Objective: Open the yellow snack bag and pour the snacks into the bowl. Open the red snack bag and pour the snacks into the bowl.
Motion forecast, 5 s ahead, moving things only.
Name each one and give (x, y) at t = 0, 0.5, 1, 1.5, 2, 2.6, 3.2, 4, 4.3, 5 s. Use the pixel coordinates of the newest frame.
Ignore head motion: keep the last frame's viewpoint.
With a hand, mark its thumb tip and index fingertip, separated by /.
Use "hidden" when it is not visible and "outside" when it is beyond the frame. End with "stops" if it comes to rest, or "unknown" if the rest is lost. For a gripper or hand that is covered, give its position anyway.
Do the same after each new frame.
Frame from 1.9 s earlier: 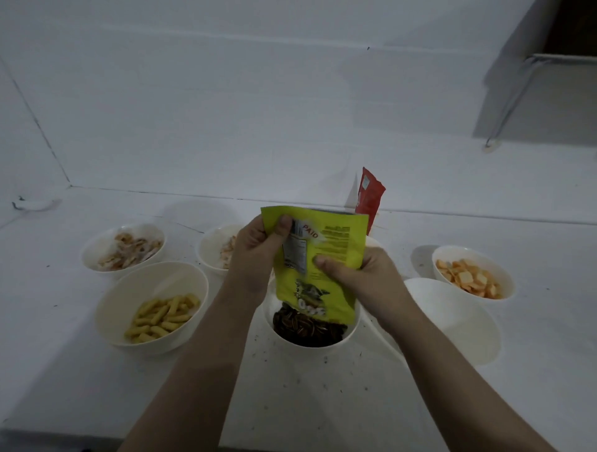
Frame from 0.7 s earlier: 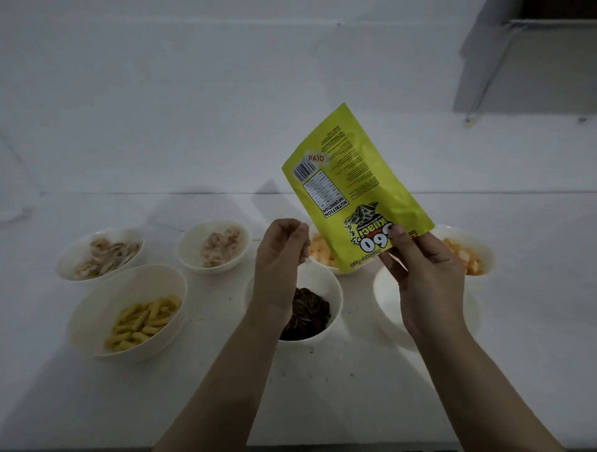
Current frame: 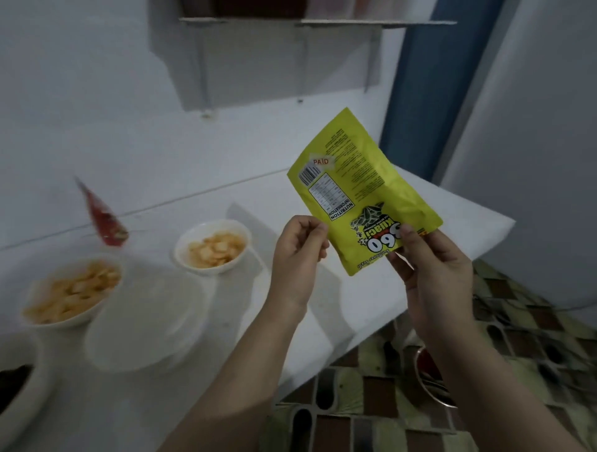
yellow snack bag: (360, 192) (587, 235) (551, 328) (456, 376) (520, 341) hidden hidden hidden hidden hidden
red snack bag: (104, 219) (104, 219) (104, 219) (104, 219) (104, 219) (104, 219) (104, 219) (105, 197) (150, 181) (310, 271)
left hand: (324, 226)/(326, 231) (522, 235)/(529, 237) (507, 299)/(511, 300) (446, 350)/(448, 351) (524, 303)/(532, 304) (387, 162)/(395, 163) (109, 194)/(106, 187) (83, 170)/(88, 185) (122, 151)/(115, 167) (312, 236)/(321, 248)
right hand: (401, 229)/(398, 227) outside (578, 355)/(577, 351) (469, 389)/(471, 392) (554, 326)/(541, 326) (425, 162)/(418, 170) (148, 159)/(143, 166) (126, 161)/(122, 166) (152, 145)/(145, 147) (312, 235)/(308, 245)

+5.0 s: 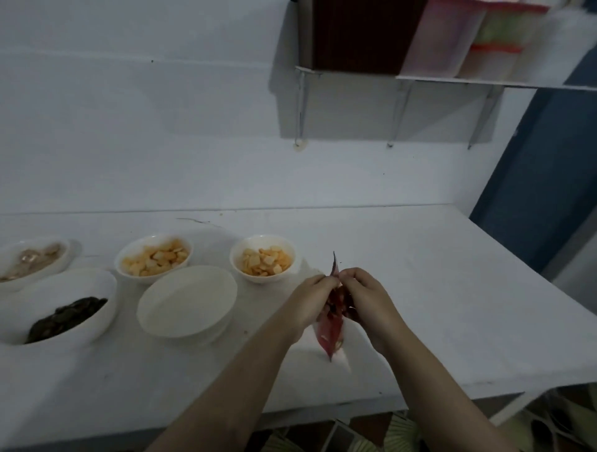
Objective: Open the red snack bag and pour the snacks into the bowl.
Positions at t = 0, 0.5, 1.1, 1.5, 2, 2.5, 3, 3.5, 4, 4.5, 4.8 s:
red snack bag: (332, 312) (333, 318) (334, 316) (333, 317) (348, 291) (339, 302) (346, 276) (330, 247) (251, 214) (196, 233) (177, 238)
left hand: (339, 278)/(345, 293) (342, 277)/(347, 294) (341, 286)/(344, 299) (341, 277)/(339, 294) (351, 272)/(359, 290) (341, 282)/(333, 299) (356, 276)/(340, 283) (315, 228)/(315, 240) (212, 214)/(228, 216) (152, 218)/(174, 222) (107, 208)/(130, 219)
right hand: (340, 277)/(333, 285) (345, 277)/(343, 298) (351, 283)/(350, 293) (348, 286)/(353, 301) (362, 272)/(369, 292) (353, 289)/(363, 303) (375, 272)/(385, 293) (360, 242)/(357, 261) (248, 198)/(246, 221) (177, 220)/(185, 240) (159, 206)/(160, 208)

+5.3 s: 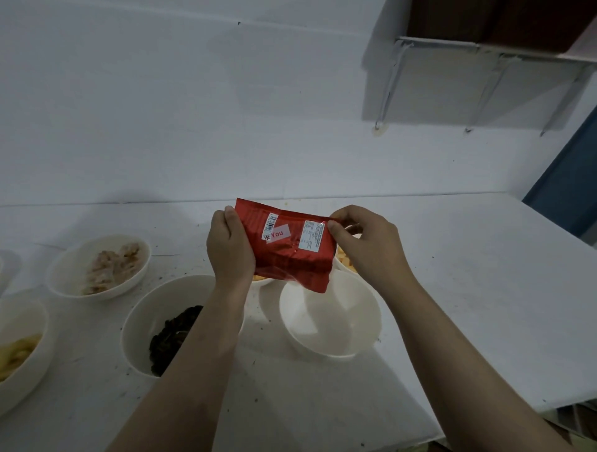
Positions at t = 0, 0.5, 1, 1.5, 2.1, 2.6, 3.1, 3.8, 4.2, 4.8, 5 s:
red snack bag: (287, 244) (296, 248) (301, 248) (306, 251) (298, 261) (318, 260) (345, 261) (339, 273) (342, 268) (343, 264) (342, 257)
left hand: (225, 206)/(241, 222) (236, 204)/(248, 224) (247, 198)/(254, 221) (261, 198)/(262, 221) (260, 204)/(259, 226) (309, 226)/(272, 210) (338, 225)/(330, 215) (335, 255)/(331, 243) (320, 279)/(321, 267) (329, 242)/(336, 247) (318, 238)/(329, 238)
right hand: (335, 221)/(331, 227) (345, 231)/(342, 240) (349, 242)/(345, 250) (352, 253)/(348, 262) (346, 262)/(340, 264) (353, 250)/(335, 251) (394, 233)/(380, 219) (352, 242)/(347, 239) (363, 239)/(359, 234) (365, 251)/(363, 252) (351, 272)/(349, 265)

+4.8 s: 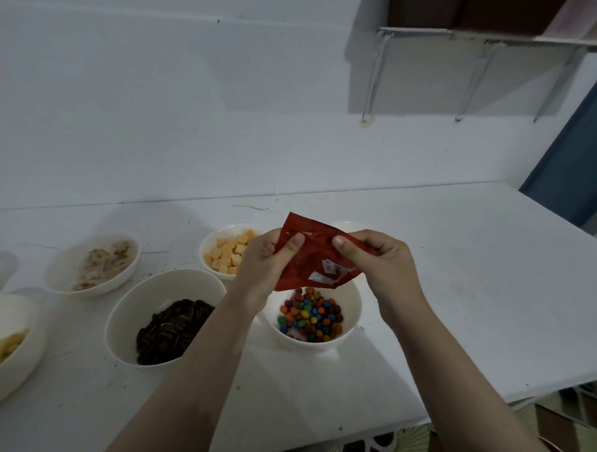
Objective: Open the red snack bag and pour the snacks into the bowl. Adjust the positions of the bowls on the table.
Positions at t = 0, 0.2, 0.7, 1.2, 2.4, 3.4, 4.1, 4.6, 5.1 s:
red snack bag: (317, 253) (317, 247) (455, 229) outside outside hidden hidden hidden hidden
small white bowl of beige snacks: outside outside outside outside outside outside outside (85, 219) (89, 218)
small white bowl of beige snacks: (92, 265) (92, 265) (92, 265) (92, 265) (92, 265) (92, 265) (102, 258) (175, 214) (178, 212)
left hand: (302, 232)/(310, 237) (291, 228)/(302, 227) (421, 231)/(420, 234) outside outside (84, 301)/(86, 286) outside (85, 236)/(108, 228) (102, 232)/(115, 222)
right hand: (336, 240)/(335, 241) (326, 261)/(325, 255) (481, 275)/(485, 261) outside outside (159, 283)/(157, 291) (43, 280)/(55, 274) (154, 228)/(154, 223) (149, 224)/(153, 221)

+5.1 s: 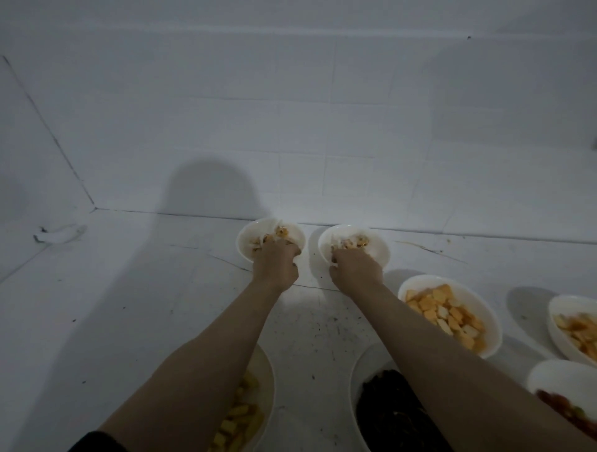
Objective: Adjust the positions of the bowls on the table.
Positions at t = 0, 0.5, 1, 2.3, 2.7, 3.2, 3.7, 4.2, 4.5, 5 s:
small white bowl of orange crackers: (451, 316) (451, 316) (435, 309) (447, 258) (445, 263) stops
small white bowl of orange crackers: (576, 331) (576, 331) (596, 335) (542, 270) (540, 275) stops
large white bowl of yellow puffs: (241, 403) (241, 403) (241, 403) (241, 403) (241, 403) (241, 403) (241, 403) (241, 403) (211, 410) (295, 322)
large white bowl of dark seeds: (396, 403) (396, 403) (396, 403) (396, 403) (396, 403) (416, 364) (438, 326) (450, 336) (450, 336) (440, 332)
large white bowl: (565, 396) (565, 396) (565, 396) (565, 396) (565, 396) (569, 387) (541, 341) stops
left hand: (291, 262)/(299, 252) (450, 293)/(453, 290) (488, 330)/(481, 332) (491, 280)/(483, 272) (532, 358)/(509, 351) (468, 408)/(472, 385) (459, 366)/(475, 353) (407, 374)/(383, 332) (289, 402)/(263, 384) (323, 346)/(330, 342)
right hand: (339, 262)/(336, 257) (488, 309)/(475, 306) (576, 348)/(557, 341) (548, 291)/(525, 281) (562, 353)/(530, 337) (569, 436)/(532, 417) (554, 395)/(520, 357) (469, 387)/(444, 356) (401, 377)/(383, 346) (401, 359)/(386, 322)

